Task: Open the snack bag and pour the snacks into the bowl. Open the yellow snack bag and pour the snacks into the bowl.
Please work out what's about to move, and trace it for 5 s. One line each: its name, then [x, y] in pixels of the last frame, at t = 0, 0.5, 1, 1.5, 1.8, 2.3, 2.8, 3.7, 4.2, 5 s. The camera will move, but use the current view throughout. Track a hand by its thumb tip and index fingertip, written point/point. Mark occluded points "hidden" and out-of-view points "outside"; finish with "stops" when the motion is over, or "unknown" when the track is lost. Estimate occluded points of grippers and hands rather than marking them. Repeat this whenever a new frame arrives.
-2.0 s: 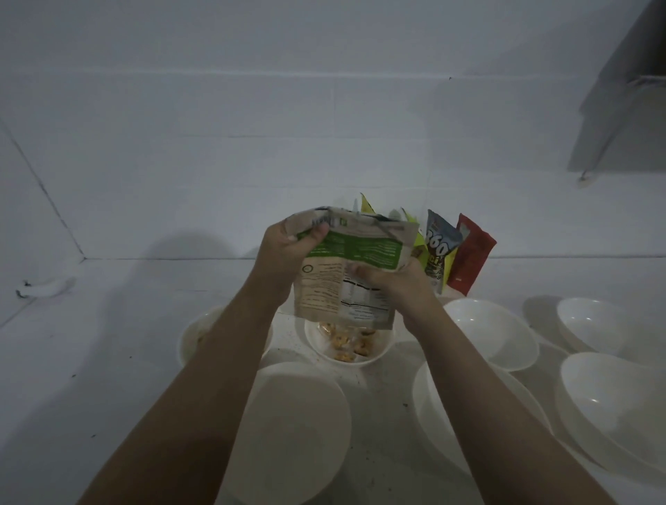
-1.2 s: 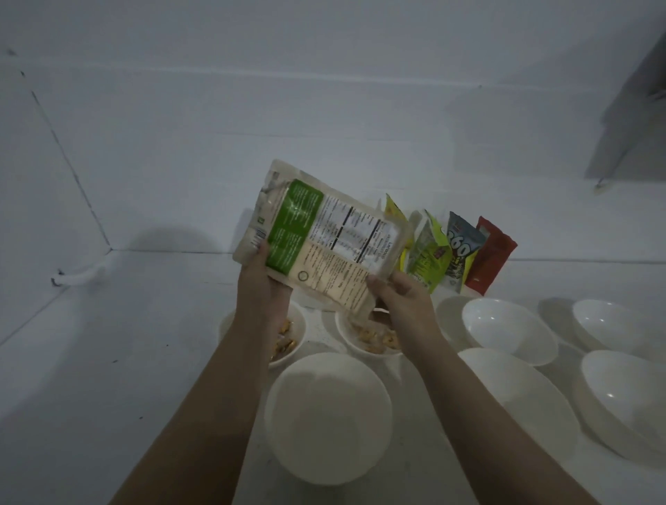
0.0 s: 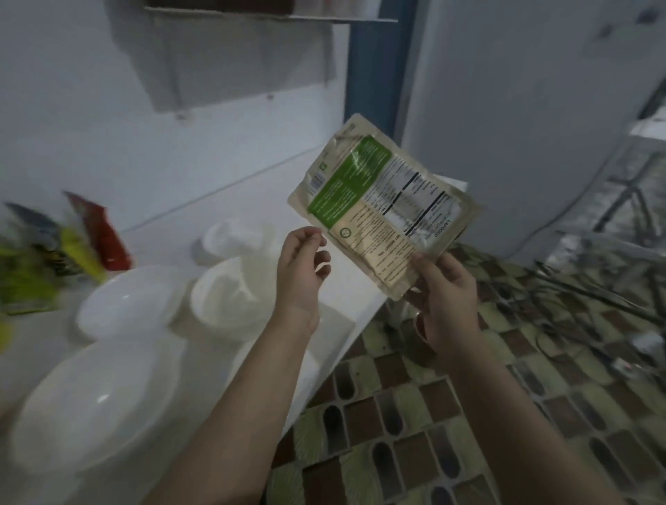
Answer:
beige snack pouch with green label: [383, 206] [511, 220] [509, 262] [484, 309] [460, 322] [485, 288] hidden hidden hidden hidden
yellow Nabati snack bag: outside outside outside outside outside outside outside outside outside [90, 122]
left hand: [318, 240]/[321, 236] [449, 236]/[455, 233] [470, 253]/[473, 253] [458, 296]/[463, 296] [440, 314]/[443, 315] [479, 269]/[483, 270] [428, 142]/[435, 138] outside outside [62, 126]/[93, 162]
right hand: [415, 258]/[409, 251] [524, 265]/[518, 260] [520, 287]/[518, 285] [494, 322]/[490, 323] [469, 328]/[466, 332] [502, 271]/[496, 273] [459, 137]/[454, 149] [8, 155]/[20, 183] outside [129, 138]/[140, 162]

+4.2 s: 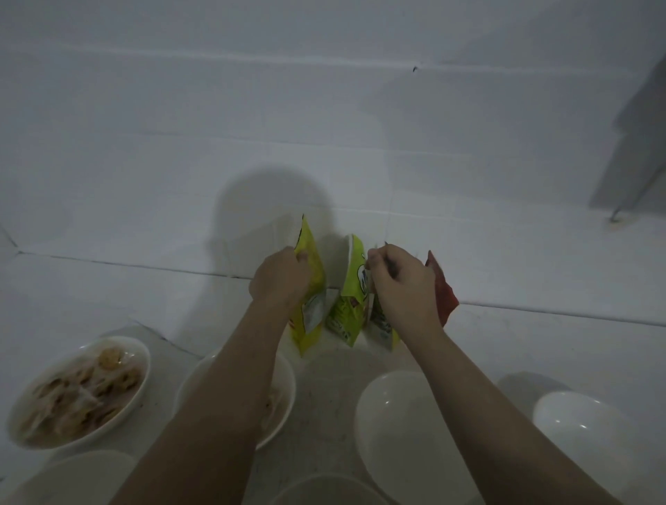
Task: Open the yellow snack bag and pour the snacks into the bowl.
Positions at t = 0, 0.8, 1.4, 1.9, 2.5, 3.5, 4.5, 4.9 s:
yellow Nabati snack bag: [308, 286] [633, 389] outside outside outside outside outside outside
left hand: [300, 248]/[291, 263] [603, 344]/[593, 421] outside outside outside outside outside outside
right hand: [374, 251]/[372, 276] [650, 349]/[627, 392] outside outside outside outside outside outside

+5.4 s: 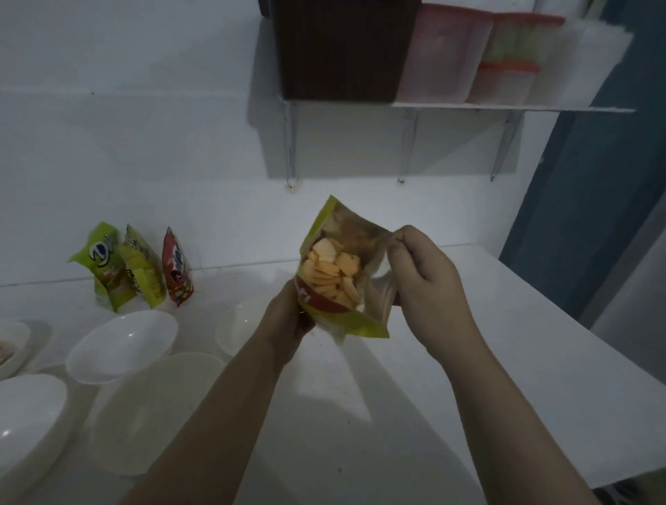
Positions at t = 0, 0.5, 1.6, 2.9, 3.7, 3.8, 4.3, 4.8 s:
yellow Nabati snack bag: [343, 273] [134, 278] [18, 288] [9, 295] outside outside [153, 271] [198, 278]
left hand: [310, 277]/[326, 283] [99, 273]/[125, 268] outside outside outside outside [77, 243]/[98, 255] [133, 230]/[140, 257]
right hand: [393, 242]/[388, 265] [176, 267]/[196, 281] [89, 252]/[88, 250] [102, 272]/[94, 278] [53, 239]/[45, 242] [67, 236]/[60, 238] [230, 241]/[224, 240] [276, 277]/[265, 278]

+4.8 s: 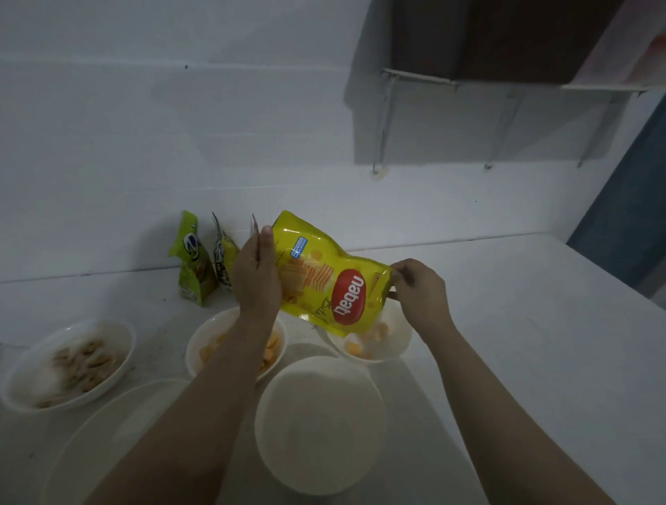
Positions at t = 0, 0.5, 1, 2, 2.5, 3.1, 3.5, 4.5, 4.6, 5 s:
yellow Nabati snack bag: [328, 279] [328, 279] [326, 272] [362, 259] [376, 261] [371, 272] [376, 266] [371, 254] [365, 256] [330, 246]
left hand: [266, 228]/[277, 258] [266, 227]/[273, 257] [266, 223]/[272, 253] [336, 240]/[336, 227] [357, 244]/[355, 226] [344, 244]/[350, 237] [353, 274]/[359, 263] [337, 220]/[347, 216] [332, 219]/[342, 217] [295, 210]/[304, 210]
right hand: [399, 277]/[388, 278] [401, 273]/[389, 275] [394, 274]/[385, 273] [416, 245]/[400, 241] [420, 242]/[412, 234] [410, 240]/[405, 241] [423, 233]/[417, 234] [385, 254]/[388, 249] [375, 263]/[378, 259] [359, 288]/[365, 290]

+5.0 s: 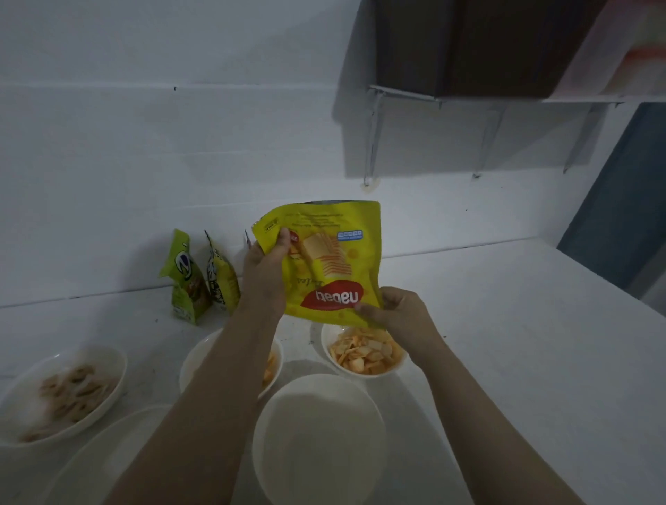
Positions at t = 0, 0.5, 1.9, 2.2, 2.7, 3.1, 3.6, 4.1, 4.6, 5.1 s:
yellow Nabati snack bag: [323, 261] [281, 239] [631, 345] outside outside outside outside outside outside hidden
left hand: [286, 227]/[295, 227] [240, 242]/[237, 229] [494, 332]/[504, 351] outside outside outside outside outside outside [356, 324]/[361, 325]
right hand: [353, 302]/[359, 304] [336, 285]/[340, 288] outside outside outside outside outside outside outside [477, 297]/[469, 311]

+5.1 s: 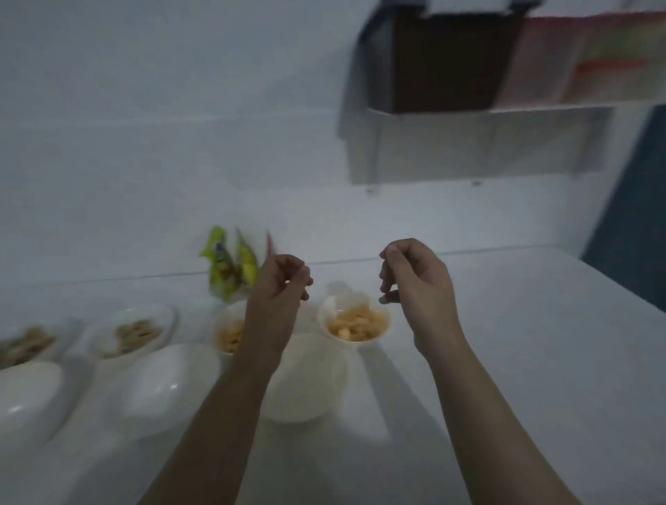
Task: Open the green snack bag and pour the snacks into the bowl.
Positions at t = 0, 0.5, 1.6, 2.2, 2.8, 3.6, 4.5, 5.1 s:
lime green snack bag: [221, 264] [221, 264] [175, 248] outside outside outside outside outside
left hand: [304, 271]/[304, 269] [173, 252]/[176, 259] [172, 222]/[157, 230] outside outside outside outside outside
right hand: [391, 253]/[382, 262] [222, 232]/[220, 238] [207, 221]/[204, 219] [7, 269]/outside outside outside outside outside

